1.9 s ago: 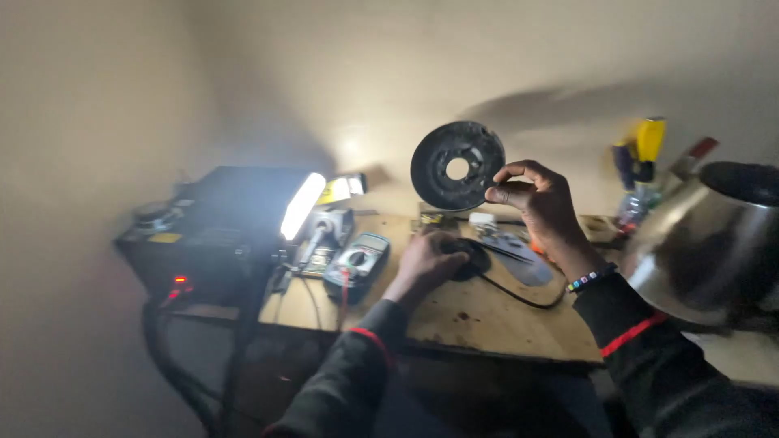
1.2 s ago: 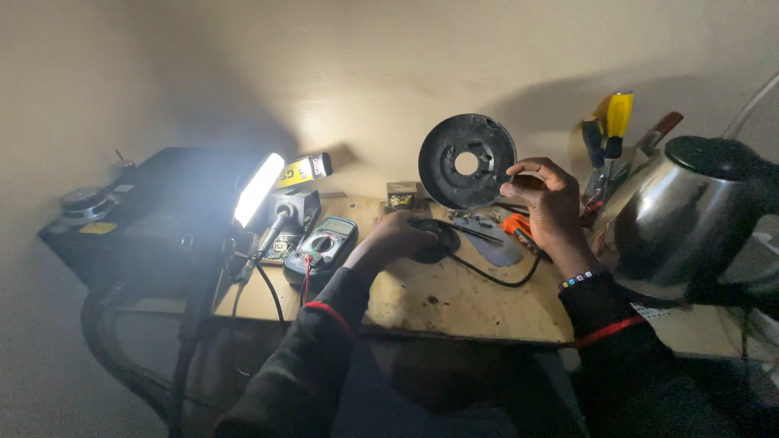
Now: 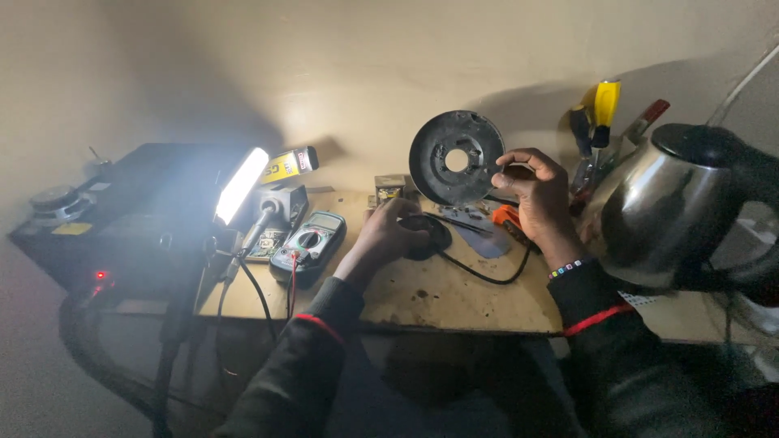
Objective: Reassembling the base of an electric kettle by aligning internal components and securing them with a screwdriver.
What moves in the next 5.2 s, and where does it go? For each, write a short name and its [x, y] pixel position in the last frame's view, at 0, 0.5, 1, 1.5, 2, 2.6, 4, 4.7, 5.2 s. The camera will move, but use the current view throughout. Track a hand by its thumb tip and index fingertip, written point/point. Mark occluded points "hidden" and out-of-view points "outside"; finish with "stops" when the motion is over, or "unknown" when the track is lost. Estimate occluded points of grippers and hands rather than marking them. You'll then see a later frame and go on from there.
large black kettle base cover with center hole: [456, 158] [456, 159] [458, 158] [460, 158] [461, 157] [464, 152] [476, 211] [472, 222] [472, 222]
small round black kettle connector with power cord: [422, 237] [424, 237] [422, 237] [420, 238] [422, 242] [418, 216] [404, 203] [418, 206] [419, 206]
left hand: [430, 237]/[415, 210] [433, 239]/[415, 214] [429, 240]/[421, 215] [427, 240]/[418, 207] [448, 250]/[428, 225] [429, 231]/[407, 182] [416, 212]/[397, 172] [402, 186]/[418, 172] [398, 185]/[408, 182]
right hand: [489, 181]/[500, 161] [490, 182]/[498, 162] [491, 182]/[501, 160] [491, 180]/[501, 158] [493, 182]/[502, 159] [497, 176]/[508, 154] [506, 185]/[504, 180] [425, 216]/[430, 191] [420, 218]/[430, 193]

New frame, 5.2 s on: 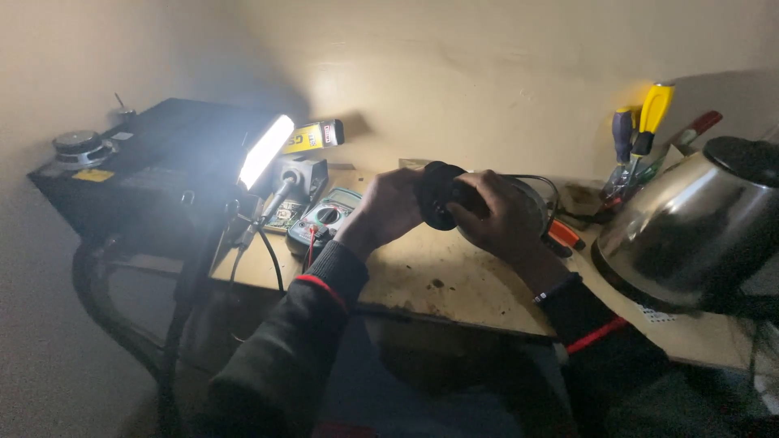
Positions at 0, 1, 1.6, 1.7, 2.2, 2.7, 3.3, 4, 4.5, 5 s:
small round black kettle connector with power cord: [444, 195] [446, 192] [446, 197] [442, 199] [444, 203] [439, 217] [439, 221] [440, 215] [430, 202] [431, 202]
left hand: [424, 171]/[435, 170] [423, 170]/[435, 169] [431, 173]/[443, 171] [443, 183]/[452, 176] [437, 184]/[444, 178] [435, 198]/[441, 192] [425, 207]/[437, 199] [457, 226]/[447, 168] [452, 215]/[441, 166] [454, 215]/[443, 168]
right hand: [446, 208]/[458, 183] [454, 203]/[459, 180] [450, 205]/[463, 190] [447, 211]/[461, 189] [475, 188]/[467, 180] [455, 207]/[432, 195] [442, 215]/[434, 207] [455, 201]/[439, 200] [529, 171]/[534, 151] [533, 186]/[527, 180]

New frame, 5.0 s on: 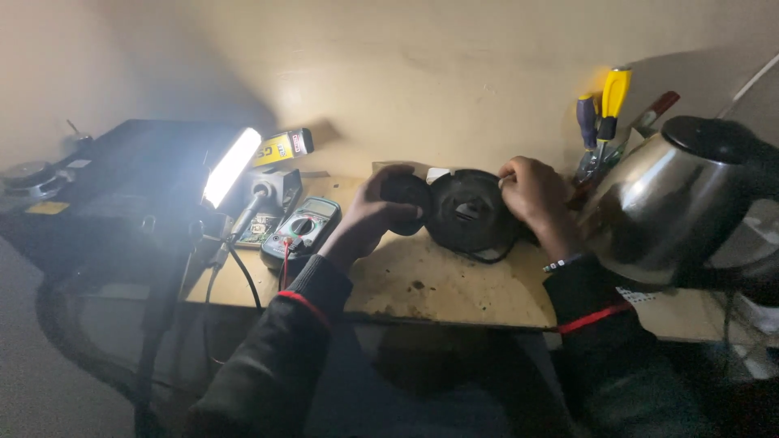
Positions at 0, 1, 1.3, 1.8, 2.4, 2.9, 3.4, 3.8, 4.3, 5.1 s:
large black kettle base cover with center hole: [473, 212] [440, 191] [418, 172] [406, 183] [407, 191] [408, 189] [448, 188] [440, 204] [437, 215] [438, 217]
small round black kettle connector with power cord: [405, 203] [402, 202] [406, 201] [409, 196] [413, 190] [417, 191] [406, 202] [423, 208] [444, 216] [448, 214]
left hand: [429, 214]/[415, 169] [423, 211]/[400, 166] [426, 207]/[400, 165] [415, 199]/[403, 164] [412, 204]/[403, 164] [413, 203]/[395, 159] [429, 214]/[417, 162] [426, 213]/[425, 170] [428, 198]/[433, 176] [427, 205]/[435, 195]
right hand: [507, 178]/[502, 173] [466, 168]/[457, 166] [435, 227]/[434, 165] [438, 182]/[433, 161] [453, 197]/[447, 168] [453, 193]/[448, 156] [497, 159]/[482, 133] [483, 156]/[472, 144] [467, 157]/[470, 144] [461, 168]/[453, 158]

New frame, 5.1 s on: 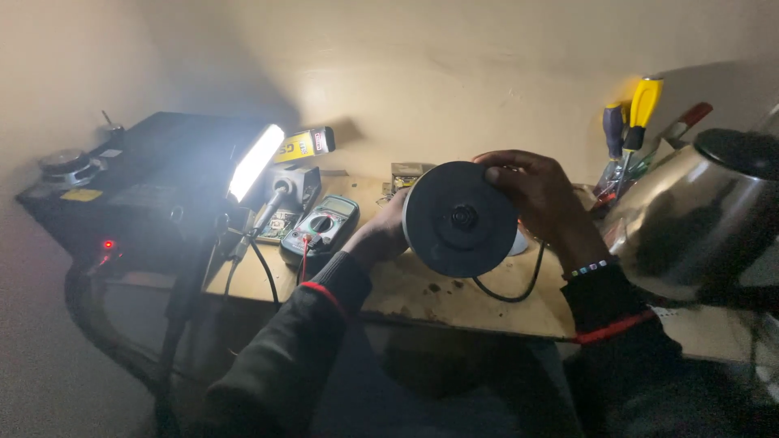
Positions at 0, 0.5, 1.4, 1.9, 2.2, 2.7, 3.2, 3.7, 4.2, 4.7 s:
large black kettle base cover with center hole: [461, 219] [457, 221] [452, 212] [452, 212] [451, 211] [453, 208] [446, 217] [447, 212] [443, 205] [446, 199]
small round black kettle connector with power cord: [463, 218] [458, 217] [453, 207] [455, 206] [455, 205] [453, 204] [451, 203] [449, 202] [443, 201] [445, 196]
left hand: [442, 207]/[450, 198] [441, 206]/[450, 199] [439, 208]/[452, 201] [438, 208]/[450, 202] [432, 209]/[446, 204] [417, 187]/[428, 192] [448, 187]/[449, 191] [447, 213]/[443, 197] [441, 197]/[436, 176] [446, 192]/[443, 177]
right hand: [478, 172]/[470, 162] [466, 170]/[465, 199] [476, 194]/[469, 177] [457, 208]/[455, 189] [453, 207]/[452, 192] [459, 203]/[455, 190] [450, 205]/[448, 193] [467, 214]/[454, 187] [463, 204]/[455, 171] [467, 196]/[462, 168]

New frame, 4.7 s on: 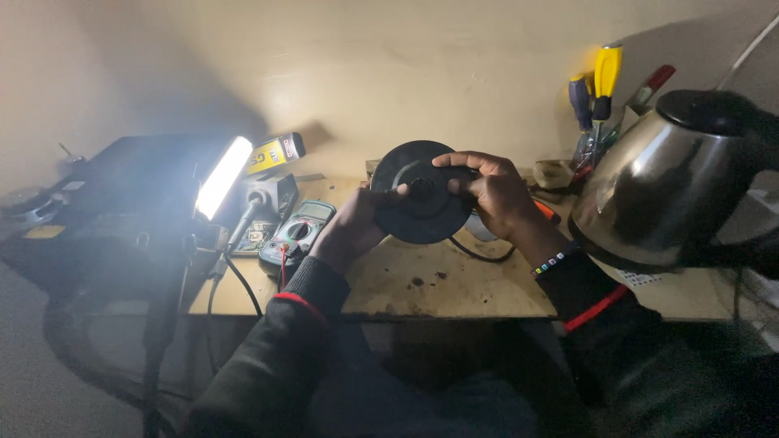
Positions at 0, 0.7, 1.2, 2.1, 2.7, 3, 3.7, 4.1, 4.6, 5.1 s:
small round black kettle connector with power cord: [421, 189] [421, 188] [422, 188] [418, 182] [414, 173] stops
left hand: [420, 185]/[417, 170] [419, 180]/[415, 167] [424, 185]/[412, 176] [407, 179]/[404, 157] [432, 204]/[405, 152] [434, 208]/[406, 155] [432, 205]/[403, 159] [433, 204]/[405, 155] stops
right hand: [443, 186]/[435, 158] [445, 182]/[439, 160] [447, 185]/[440, 166] [440, 172]/[438, 158] [446, 197]/[430, 181] [443, 194]/[427, 175] [442, 192]/[430, 167] [445, 187]/[434, 162] [447, 180]/[435, 156] [453, 178]/[437, 155]

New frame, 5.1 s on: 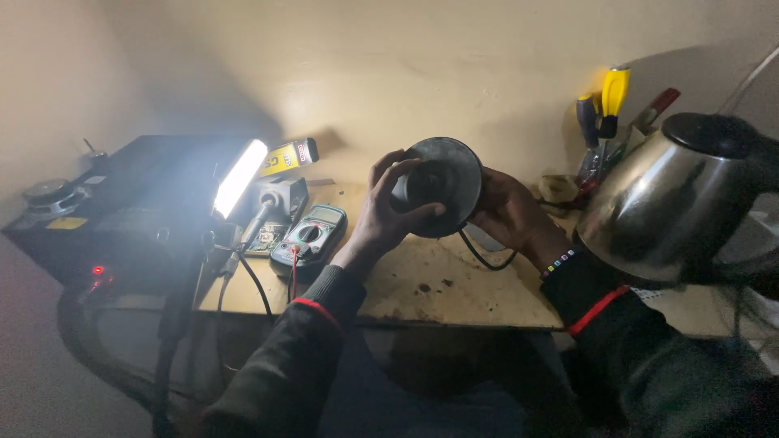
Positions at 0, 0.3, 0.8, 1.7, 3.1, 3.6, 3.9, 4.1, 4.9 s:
left hand: [446, 211]/[420, 159] [446, 213]/[420, 160] [448, 213]/[417, 157] [459, 240]/[418, 154] [457, 248]/[425, 156] [459, 247]/[423, 154] [457, 245]/[421, 154] [457, 244]/[419, 153] [426, 185]/[417, 188]
right hand: [467, 187]/[451, 164] [465, 188]/[452, 168] [467, 186]/[449, 169] [452, 220]/[445, 187] [461, 225]/[453, 194] [455, 211]/[452, 186] [454, 198]/[449, 190] [476, 179]/[453, 178] [446, 196]/[442, 175]

